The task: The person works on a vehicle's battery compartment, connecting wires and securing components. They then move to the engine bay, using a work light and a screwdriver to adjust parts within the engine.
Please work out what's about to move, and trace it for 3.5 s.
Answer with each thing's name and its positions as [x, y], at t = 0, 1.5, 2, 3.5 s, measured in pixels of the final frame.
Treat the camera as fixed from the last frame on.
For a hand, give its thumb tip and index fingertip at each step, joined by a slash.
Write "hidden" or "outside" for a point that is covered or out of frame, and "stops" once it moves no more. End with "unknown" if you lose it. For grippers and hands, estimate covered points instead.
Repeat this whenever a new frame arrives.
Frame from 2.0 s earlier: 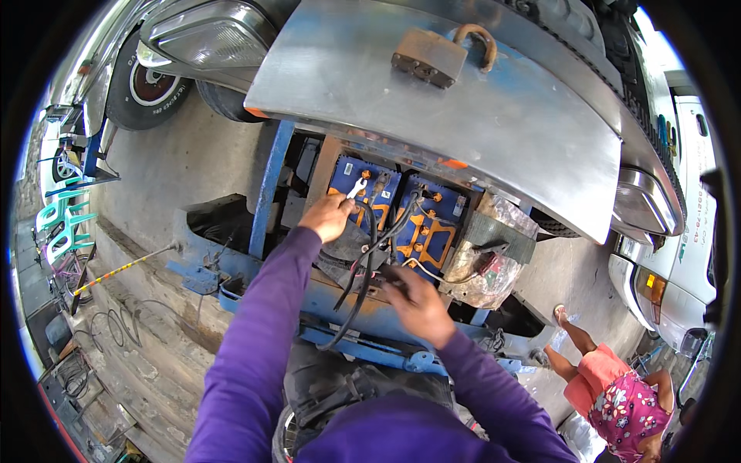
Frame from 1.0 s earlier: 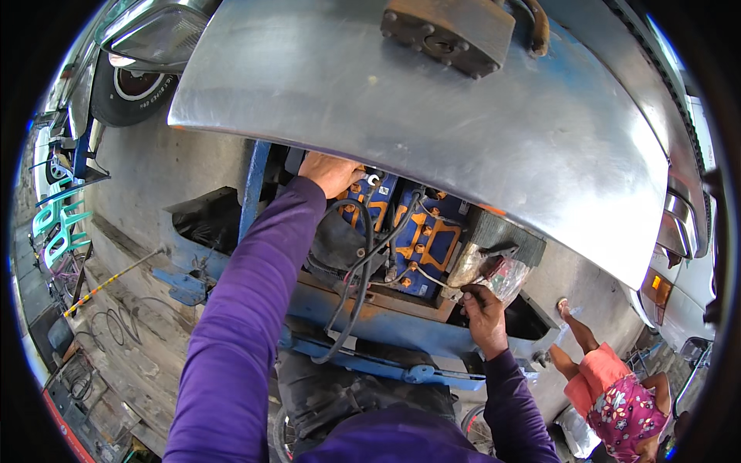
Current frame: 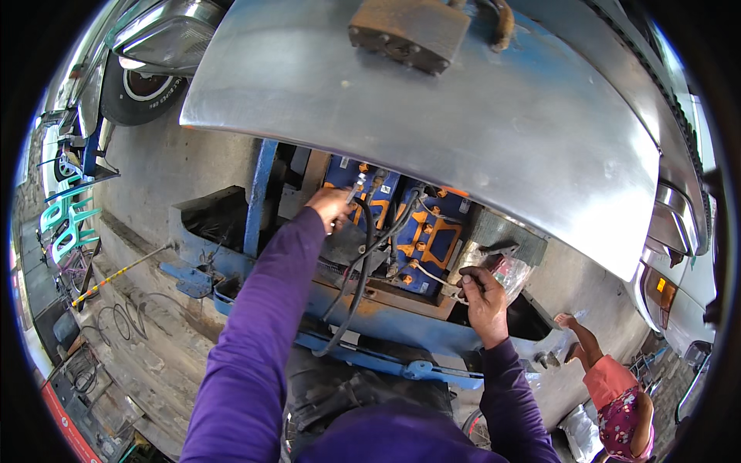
left hand: [353, 194]/[352, 200] [370, 181]/[362, 175] [373, 179]/[364, 173] [381, 178]/[370, 175]
right hand: [466, 278]/[461, 274] [506, 266]/[508, 260] [506, 261]/[508, 261] [510, 255]/[511, 260]

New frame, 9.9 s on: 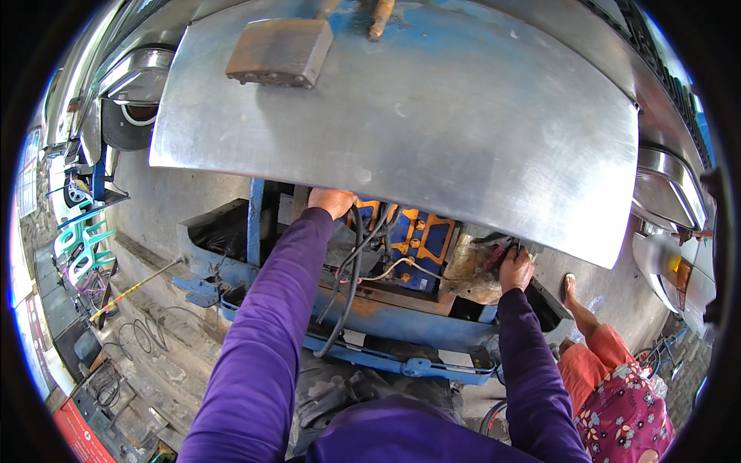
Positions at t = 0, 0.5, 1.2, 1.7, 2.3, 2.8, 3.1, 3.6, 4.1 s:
silver combination wrench: hidden hidden [304, 244] hidden hidden [371, 360] [381, 361] [356, 378] [254, 295]
red-handled clamp with white wire: [496, 251] [496, 251] [496, 251] [510, 247] [418, 322] [387, 358] [388, 358] [408, 336] [475, 273]
left hand: [355, 192]/[352, 183] [358, 186]/[354, 177] [309, 248]/[303, 240] [338, 267]/[332, 257] [398, 353]/[402, 323] [370, 354]/[379, 352] [375, 360]/[380, 354] [346, 348]/[377, 352] [262, 286]/[252, 281]
right hand: [513, 247]/[515, 251] [513, 248]/[516, 249] [511, 245]/[513, 253] [501, 256]/[504, 256] [410, 343]/[419, 326] [392, 377]/[385, 342] [402, 373]/[390, 336] [406, 352]/[408, 311] [467, 282]/[469, 271]

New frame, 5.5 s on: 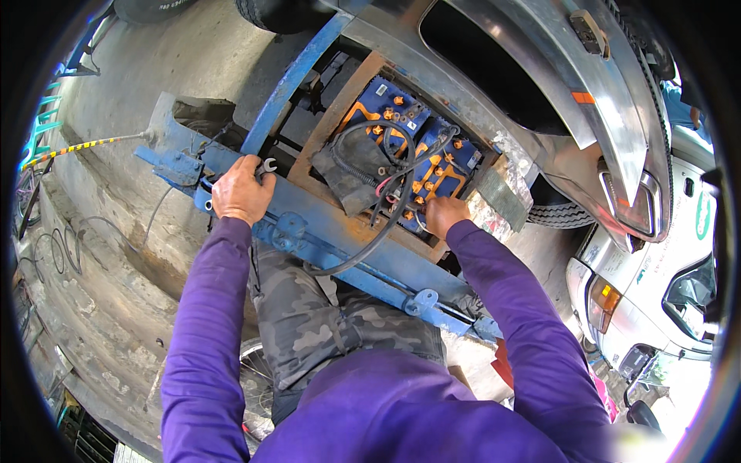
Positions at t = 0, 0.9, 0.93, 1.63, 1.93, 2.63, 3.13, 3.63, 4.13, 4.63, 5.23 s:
silver combination wrench: [248, 181] [248, 184] [248, 183] [248, 179] [248, 180] [252, 171] [372, 425] [533, 363] [558, 322] [546, 325] [608, 281]
left hand: [267, 173]/[256, 163] [271, 174]/[257, 164] [271, 173]/[257, 163] [270, 170]/[256, 161] [269, 170]/[257, 162] [260, 166]/[249, 158] [351, 378]/[368, 372] [497, 360]/[494, 334] [512, 358]/[511, 338] [534, 328]/[531, 312] [561, 321]/[556, 307]
right hand: [431, 213]/[434, 213] [421, 212]/[424, 211] [422, 212]/[424, 210] [428, 202]/[429, 199] [427, 203]/[428, 195] [438, 276]/[442, 265] [435, 403]/[440, 378] [514, 353]/[513, 342] [541, 319]/[539, 313] [533, 322]/[533, 314] [599, 274]/[595, 267]

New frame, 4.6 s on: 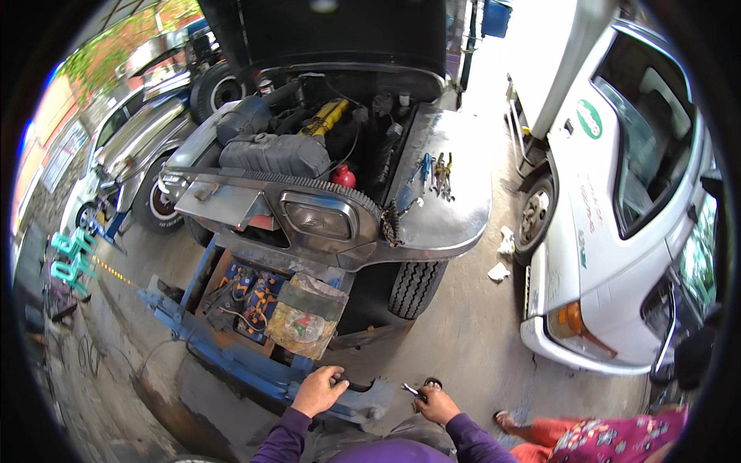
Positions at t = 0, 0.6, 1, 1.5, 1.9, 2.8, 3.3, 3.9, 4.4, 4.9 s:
silver combination wrench: [416, 394] [477, 300] [442, 219] [440, 214] hidden hidden hidden hidden hidden hidden
left hand: [348, 385]/[341, 372] [431, 379]/[419, 369] [407, 339]/[394, 329] [388, 421]/[375, 423] outside outside [175, 462]/outside [131, 441]/[138, 443] [98, 429]/[103, 433] unknown
right hand: [415, 401]/[419, 395] [477, 306]/[473, 305] [448, 227]/[446, 221] [422, 276]/[417, 272] [373, 391]/[364, 386] [221, 416]/[218, 412] [173, 377]/[177, 369] [108, 356]/[112, 353] [76, 371]/[80, 369] [54, 368]/[56, 366]

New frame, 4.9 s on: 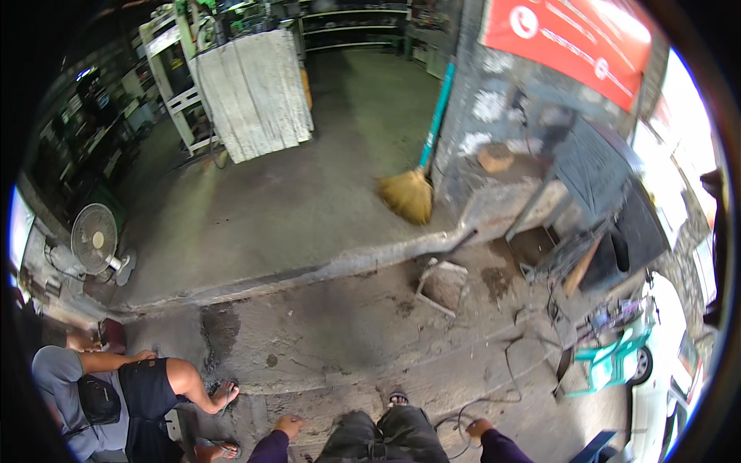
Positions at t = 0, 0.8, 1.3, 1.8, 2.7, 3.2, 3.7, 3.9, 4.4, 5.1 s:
left hand: [303, 422]/[300, 422] [297, 228]/[297, 238] [276, 152]/[274, 162] [334, 64]/[333, 69] [334, 63]/[332, 65] [355, 40]/[354, 42] [346, 46]/[345, 48] [352, 37]/[352, 40] [360, 34]/[359, 36] [363, 33]/[362, 34]
right hand: [463, 428]/[467, 426] [433, 209]/[437, 215] [377, 81]/[381, 89] [418, 118]/[419, 120] [405, 51]/[407, 53] [405, 54]/[404, 56] [403, 18]/[403, 19] [412, 9]/[414, 11] [428, 6]/[434, 6] [435, 7]/[442, 9]

